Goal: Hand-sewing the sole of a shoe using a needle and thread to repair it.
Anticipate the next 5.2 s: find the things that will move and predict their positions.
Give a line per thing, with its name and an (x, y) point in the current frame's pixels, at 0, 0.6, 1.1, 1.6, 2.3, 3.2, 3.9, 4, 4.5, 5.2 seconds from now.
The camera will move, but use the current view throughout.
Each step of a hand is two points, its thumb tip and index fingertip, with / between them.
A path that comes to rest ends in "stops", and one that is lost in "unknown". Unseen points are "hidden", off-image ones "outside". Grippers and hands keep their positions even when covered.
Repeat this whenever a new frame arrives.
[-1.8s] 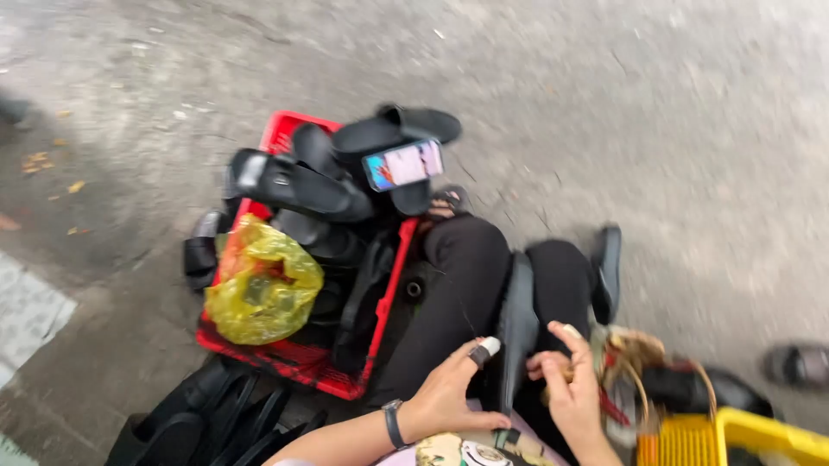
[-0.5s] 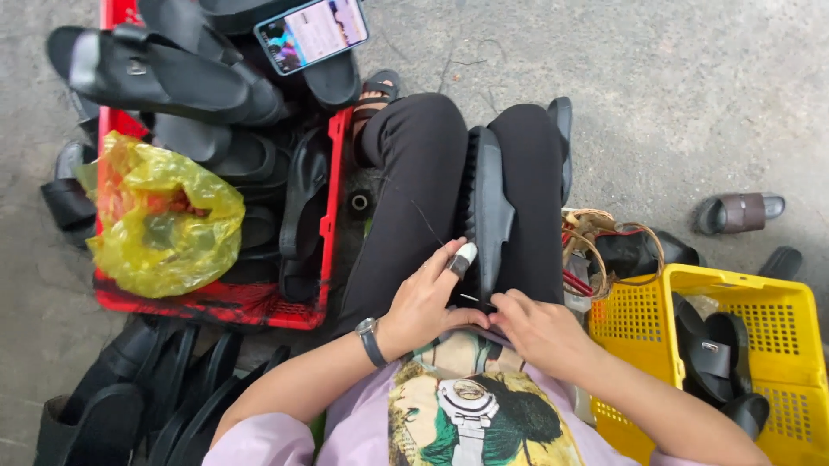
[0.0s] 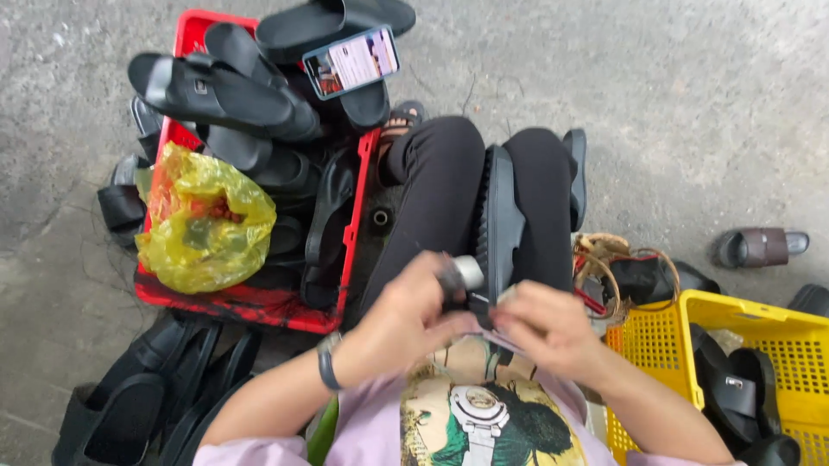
black slide sandal with ridged sole: (499, 230) (502, 234) (507, 237) (510, 240) (507, 232) (501, 243) (508, 246) (511, 247) (511, 244) (504, 245)
wooden-handled stitching awl: (492, 302) (509, 307) (524, 309) outside (546, 301) (495, 323) (527, 335) (531, 337) (559, 348) (542, 346)
thin black sewing thread: (425, 249) hidden hidden (513, 307) hidden hidden hidden (545, 322) (439, 304) (471, 273)
left hand: (473, 323)/(435, 314) (463, 344)/(455, 355) (491, 358)/(464, 355) (455, 311)/(445, 315) (503, 326)/(486, 255) (492, 335)/(471, 305) (522, 347)/(503, 324) (519, 342)/(500, 335) (523, 359)/(510, 353) (487, 332)/(468, 336)
right hand: (498, 318)/(494, 323) (514, 326)/(517, 307) (530, 327)/(523, 305) outside (546, 311)/(512, 289) (507, 342)/(506, 331) (567, 356)/(541, 349) (584, 362)/(547, 343) (540, 353)/(531, 342) (534, 359)/(526, 317)

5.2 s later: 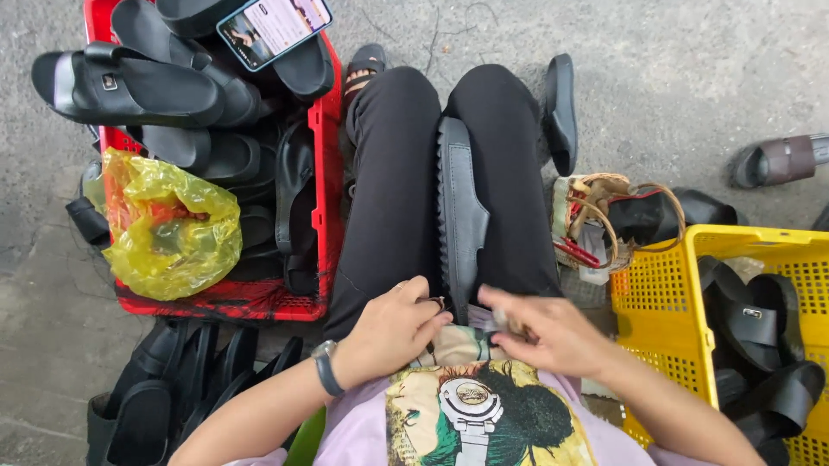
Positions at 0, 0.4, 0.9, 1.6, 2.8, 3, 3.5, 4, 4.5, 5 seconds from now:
black slide sandal with ridged sole: (461, 217) (459, 207) (459, 212) (461, 209) (460, 206) (461, 206) (461, 205) (462, 204) (462, 207) (459, 199)
wooden-handled stitching awl: (510, 325) (506, 312) (501, 290) (479, 298) (499, 294) (525, 311) (503, 280) (465, 282) (519, 293) (542, 283)
thin black sewing thread: (418, 261) (434, 241) hidden hidden hidden hidden hidden hidden hidden (372, 271)
left hand: (448, 318)/(431, 323) (424, 200)/(425, 234) (455, 309)/(433, 262) (454, 337)/(447, 324) (447, 294)/(432, 312) (427, 219)/(435, 253) (445, 276)/(433, 231) (453, 298)/(427, 294) (460, 292)/(445, 275) (470, 303)/(440, 318)
right hand: (504, 339)/(492, 295) (489, 307)/(470, 302) (504, 303)/(472, 290) (481, 306)/(472, 287) (517, 317)/(496, 275) (501, 305)/(486, 302) (511, 288)/(477, 274) (487, 301)/(482, 279) (537, 301)/(500, 276) (549, 302)/(535, 294)

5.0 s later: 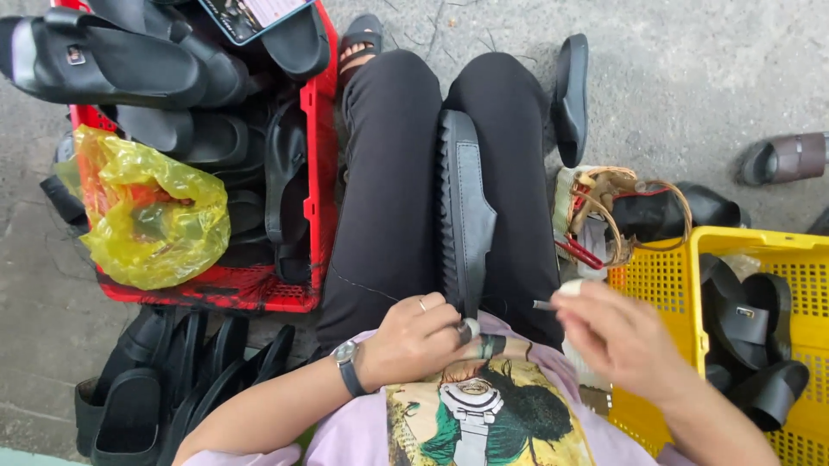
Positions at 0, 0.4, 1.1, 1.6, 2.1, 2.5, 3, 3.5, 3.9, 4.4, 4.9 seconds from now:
wooden-handled stitching awl: (549, 306) (521, 331) (515, 310) (526, 324) (539, 339) (508, 295) (461, 289) (463, 288) (511, 302) (590, 265) (517, 308)
thin black sewing thread: (369, 289) (367, 284) (379, 289) (392, 282) (407, 273) (422, 265) (347, 249) (339, 278) (370, 281) (494, 296) hidden
left hand: (474, 329)/(441, 343) (500, 333)/(469, 291) (494, 342)/(480, 334) (459, 328)/(419, 315) (432, 257)/(457, 276) (382, 223)/(384, 201) (467, 305)/(436, 266) (451, 300)/(443, 279) (474, 320)/(447, 326) (455, 325)/(422, 314) (425, 178)/(451, 203)
right hand: (556, 326)/(541, 317) (518, 334)/(515, 326) (531, 319)/(525, 307) (769, 281)/(777, 238) (508, 332)/(490, 325) (510, 308)/(478, 288) (492, 300)/(479, 287) (498, 307)/(476, 285) (525, 316)/(502, 303) (649, 312)/(620, 277) (489, 297)/(477, 291)

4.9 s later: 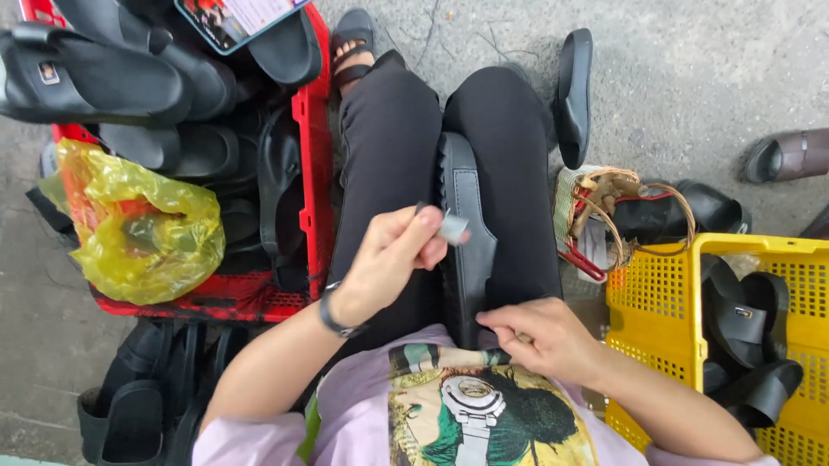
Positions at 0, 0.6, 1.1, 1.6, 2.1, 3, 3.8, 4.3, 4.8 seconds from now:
wooden-handled stitching awl: (521, 337) (511, 315) (459, 319) (465, 330) (519, 335) (521, 340) (607, 295) (525, 341) (520, 320)
thin black sewing thread: hidden hidden hidden hidden (346, 318) hidden (529, 313) hidden hidden
left hand: (428, 211)/(455, 234) (463, 333)/(448, 279) (454, 339)/(439, 305) (446, 337)/(438, 319) (443, 337)/(438, 318) (469, 353)/(450, 324) (465, 355)/(437, 321) (427, 192)/(431, 236) (465, 336)/(443, 288)
right hand: (493, 325)/(480, 317) (537, 327)/(483, 304) (481, 336)/(478, 318) (487, 346)/(479, 329) (530, 345)/(490, 329) (526, 348)/(496, 326) (635, 334)/(613, 295) (500, 329)/(485, 327) (530, 326)/(486, 309)

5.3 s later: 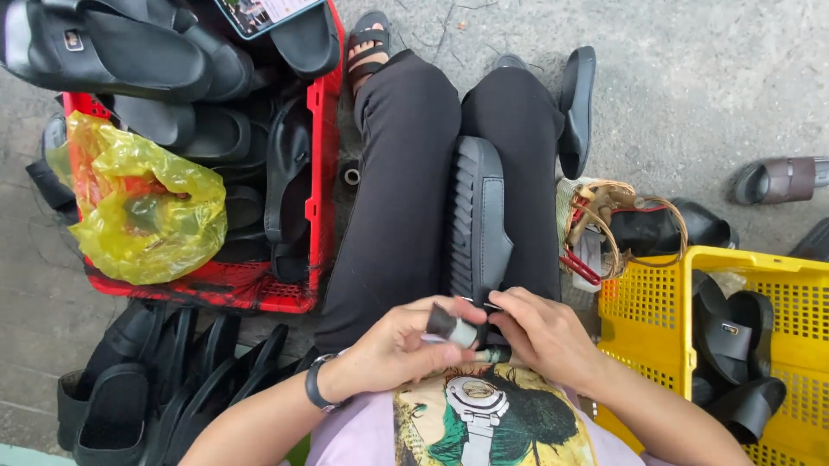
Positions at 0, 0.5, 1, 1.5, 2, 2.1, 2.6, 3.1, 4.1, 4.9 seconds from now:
wooden-handled stitching awl: (494, 307) (545, 326) (607, 337) (694, 353) (550, 341) (544, 333) (526, 298) (474, 293) (507, 303) hidden
thin black sewing thread: hidden (379, 287) (377, 289) (523, 309) hidden hidden hidden hidden (380, 280) (530, 234)
left hand: (465, 351)/(466, 337) (487, 311)/(475, 321) (481, 331)/(453, 333) (482, 344)/(453, 324) (458, 269)/(478, 282) (465, 215)/(462, 240) (466, 304)/(455, 249) (472, 315)/(434, 300) (485, 317)/(459, 323) (474, 332)/(451, 294)
right hand: (495, 319)/(494, 296) (555, 339)/(523, 320) (665, 306)/(655, 294) (756, 324)/(731, 322) (520, 329)/(508, 321) (515, 319)/(502, 311) (528, 304)/(495, 288) (493, 308)/(495, 288) (535, 312)/(519, 299) (753, 241)/(755, 239)

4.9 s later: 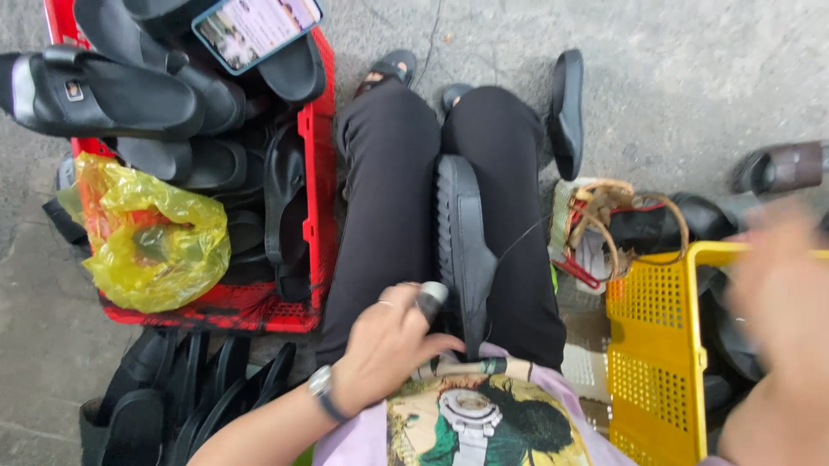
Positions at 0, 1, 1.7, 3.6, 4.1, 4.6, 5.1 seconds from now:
wooden-handled stitching awl: hidden (514, 304) (458, 295) hidden (528, 317) (515, 296) (494, 291)
thin black sewing thread: (516, 243) (356, 243) (353, 249) (514, 279) (463, 263) (411, 247) (358, 230)
left hand: (462, 345)/(438, 308) (455, 320)/(431, 270) (460, 312)/(438, 266) (467, 342)/(427, 320) (439, 199)/(434, 239) (348, 274)/(291, 244) (463, 311)/(439, 253)
right hand: (742, 238)/(745, 235) (522, 307)/(482, 293) (491, 307)/(476, 293) (736, 235)/(721, 227) (504, 311)/(486, 303) (523, 300)/(481, 286) (506, 303)/(477, 285)

